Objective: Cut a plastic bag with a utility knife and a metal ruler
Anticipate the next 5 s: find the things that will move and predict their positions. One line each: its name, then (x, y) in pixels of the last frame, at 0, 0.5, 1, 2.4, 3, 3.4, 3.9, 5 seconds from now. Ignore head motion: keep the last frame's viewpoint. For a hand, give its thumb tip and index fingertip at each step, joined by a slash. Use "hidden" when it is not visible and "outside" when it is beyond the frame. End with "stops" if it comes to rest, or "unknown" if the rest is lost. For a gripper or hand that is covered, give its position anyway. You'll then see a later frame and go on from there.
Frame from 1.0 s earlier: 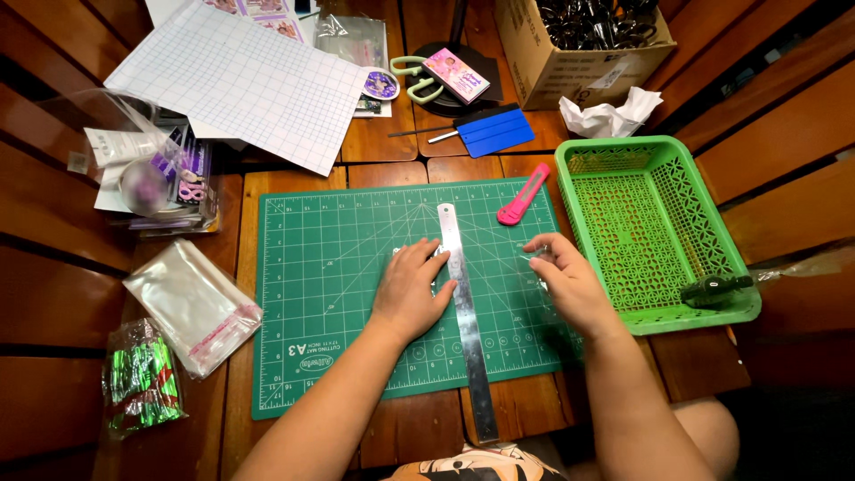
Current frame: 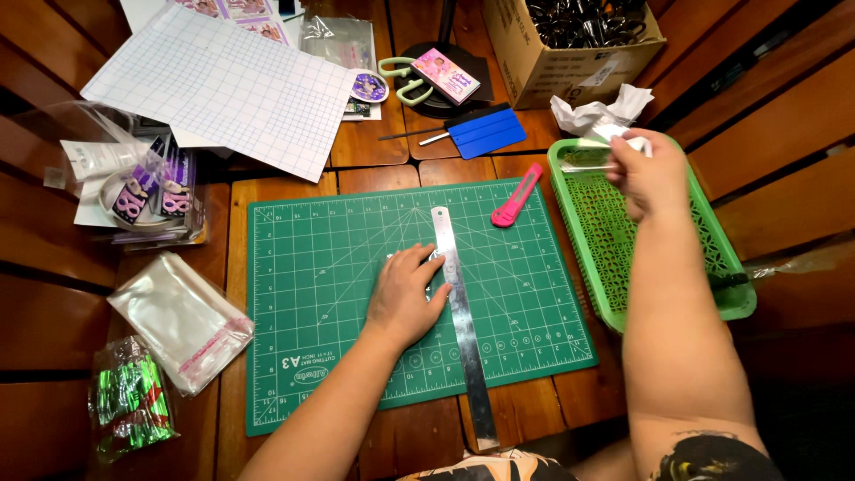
long metal ruler: (462, 323) (462, 323) (462, 323) (464, 318) (474, 314) (470, 311) (479, 261) (415, 219)
clear plastic offcut strip: (594, 144) (561, 29) (550, 9) hidden hidden hidden hidden hidden
trimmed clear plastic bag: (418, 283) (418, 283) (418, 283) (423, 281) (421, 278) (417, 288) (364, 312) (399, 311)
left hand: (448, 290)/(443, 261) (448, 288)/(444, 260) (447, 283)/(444, 256) (435, 279)/(440, 258) (418, 307)/(400, 253) (431, 280)/(416, 267) (380, 272)/(375, 247) (397, 254)/(397, 258)
right hand: (610, 141)/(622, 132) (583, 51)/(582, 40) (578, 28)/outside (461, 333)/(467, 285) (477, 352)/(484, 290) (478, 354)/(478, 290) (489, 271)/(483, 246) (409, 237)/(408, 236)

